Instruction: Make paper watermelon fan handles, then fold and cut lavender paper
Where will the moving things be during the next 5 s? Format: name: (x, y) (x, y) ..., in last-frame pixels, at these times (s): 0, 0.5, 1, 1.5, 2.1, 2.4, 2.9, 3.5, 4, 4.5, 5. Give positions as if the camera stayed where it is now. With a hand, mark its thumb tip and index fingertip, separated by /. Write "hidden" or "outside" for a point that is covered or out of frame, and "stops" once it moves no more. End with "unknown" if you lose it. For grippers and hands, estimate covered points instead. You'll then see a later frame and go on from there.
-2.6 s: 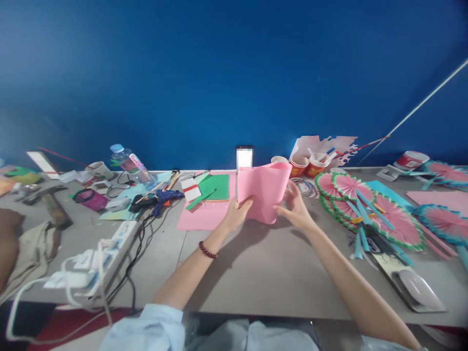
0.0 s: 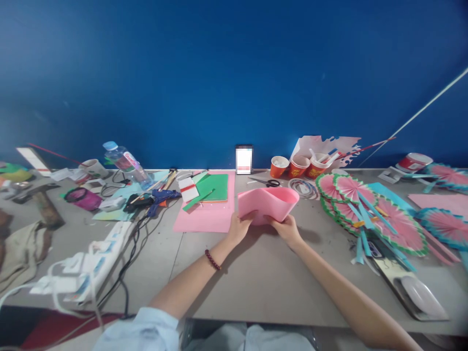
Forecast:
folded pink paper sheet: (268, 204) (266, 204) (266, 202) (283, 226) (270, 231) (257, 230) stops
left hand: (257, 212)/(256, 209) (257, 212)/(256, 211) (255, 210)/(255, 211) (268, 223)/(265, 234) (256, 221)/(242, 228) (244, 219)/(225, 220) stops
right hand: (265, 216)/(268, 219) (265, 218)/(267, 220) (266, 218)/(267, 217) (312, 185)/(302, 179) (292, 199)/(287, 189) (284, 200)/(280, 193) (279, 199)/(274, 196) stops

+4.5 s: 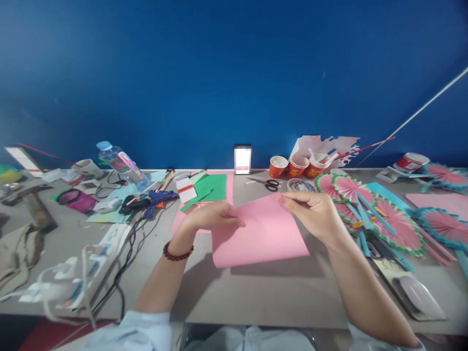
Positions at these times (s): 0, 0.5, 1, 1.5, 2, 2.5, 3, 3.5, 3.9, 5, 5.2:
folded pink paper sheet: (260, 232) (259, 232) (262, 233) (252, 183) (250, 186) (252, 188) (247, 189) (245, 187) (246, 188) (243, 187) (241, 186)
left hand: (245, 225)/(224, 222) (245, 224)/(223, 220) (247, 226)/(224, 219) (244, 190)/(236, 201) (242, 194)/(242, 192) (244, 198)/(244, 200) unknown
right hand: (280, 200)/(274, 195) (279, 200)/(274, 195) (278, 199)/(275, 194) (296, 176)/(285, 166) (257, 201)/(257, 192) (258, 201)/(257, 198) (264, 196)/(264, 196) (262, 198)/(260, 197) (263, 198)/(262, 198) (263, 203)/(262, 207) unknown

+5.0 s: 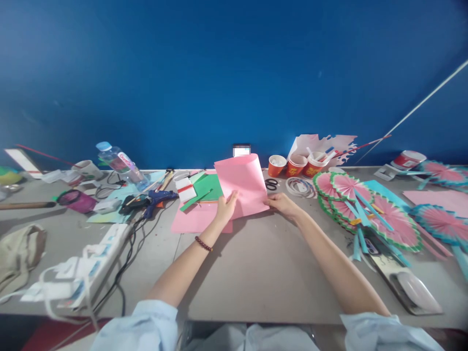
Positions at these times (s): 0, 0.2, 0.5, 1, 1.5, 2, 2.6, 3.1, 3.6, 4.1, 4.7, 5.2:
folded pink paper sheet: (242, 186) (240, 185) (239, 185) (244, 187) (255, 196) (250, 206) (255, 212) stops
left hand: (240, 191)/(232, 206) (238, 189)/(231, 204) (237, 189)/(230, 205) (241, 192)/(235, 205) (251, 199)/(252, 199) (242, 189)/(239, 190) (249, 197)/(240, 207) (246, 198)/(237, 201) (244, 198)/(234, 201) (246, 197)/(239, 201) stops

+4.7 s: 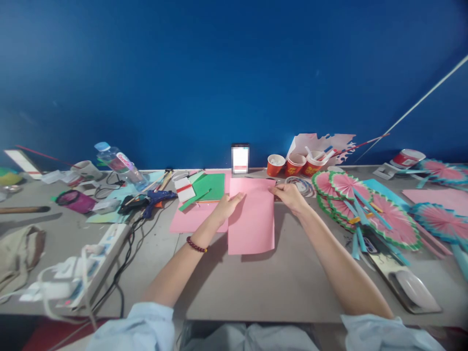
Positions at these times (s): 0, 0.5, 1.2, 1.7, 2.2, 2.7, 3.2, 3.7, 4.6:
folded pink paper sheet: (252, 214) (252, 214) (249, 212) (248, 210) (246, 205) (242, 199) (267, 228) (267, 227) (264, 222)
left hand: (245, 194)/(238, 200) (244, 194)/(239, 200) (241, 193)/(237, 199) (239, 190)/(232, 198) (236, 188)/(231, 190) (235, 184)/(235, 187) (229, 184)/(230, 178) (262, 222)/(258, 208) (256, 219)/(254, 204)
right hand: (265, 189)/(270, 194) (264, 192)/(269, 199) (265, 191)/(265, 198) (261, 194)/(262, 201) (261, 196)/(262, 205) (261, 194)/(263, 205) (269, 207)/(270, 211) (264, 202)/(258, 202) (267, 213)/(263, 202)

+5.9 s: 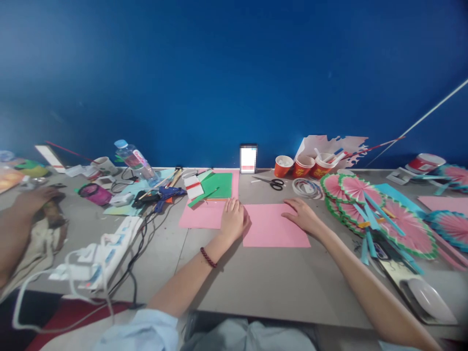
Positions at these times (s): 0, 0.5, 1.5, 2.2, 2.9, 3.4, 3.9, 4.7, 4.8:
folded pink paper sheet: (272, 225) (279, 215) (267, 234) stops
left hand: (247, 215)/(243, 205) (251, 215)/(253, 200) (277, 246)/(276, 231) (283, 231)/(284, 217) stops
right hand: (284, 211)/(282, 202) (300, 210)/(301, 211) (283, 226)/(278, 216) (278, 202)/(277, 203) (278, 201)/(279, 203) (278, 199)/(279, 201) (279, 204)/(279, 207) (278, 199)/(279, 202) (278, 199)/(279, 202)

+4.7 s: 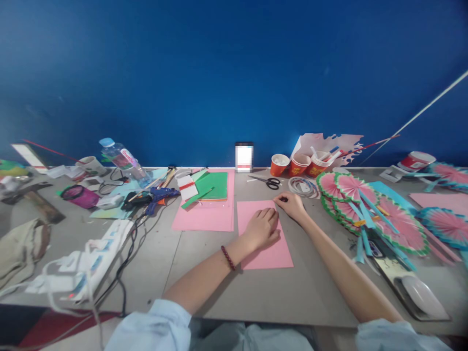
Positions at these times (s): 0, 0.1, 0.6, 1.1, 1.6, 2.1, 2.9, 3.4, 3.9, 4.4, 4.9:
folded pink paper sheet: (263, 233) (263, 233) (263, 233) (263, 233) (263, 233) (263, 233) (263, 212) (273, 209) (267, 208) stops
left hand: (279, 231)/(282, 216) (279, 231)/(281, 216) (279, 232)/(280, 216) (280, 231)/(280, 216) (279, 230)/(280, 216) (285, 239)/(284, 222) (285, 239)/(280, 229) (269, 226)/(272, 225) (262, 225)/(256, 209) (256, 248)/(254, 243) (258, 246)/(257, 235)
right hand: (275, 198)/(276, 202) (275, 198)/(276, 202) (275, 202)/(276, 204) (276, 205)/(276, 207) (274, 200)/(276, 202) (278, 199)/(274, 199) (291, 210)/(281, 207) (278, 208)/(274, 197) (271, 212)/(271, 200) (268, 212)/(272, 207) (261, 214)/(262, 206)

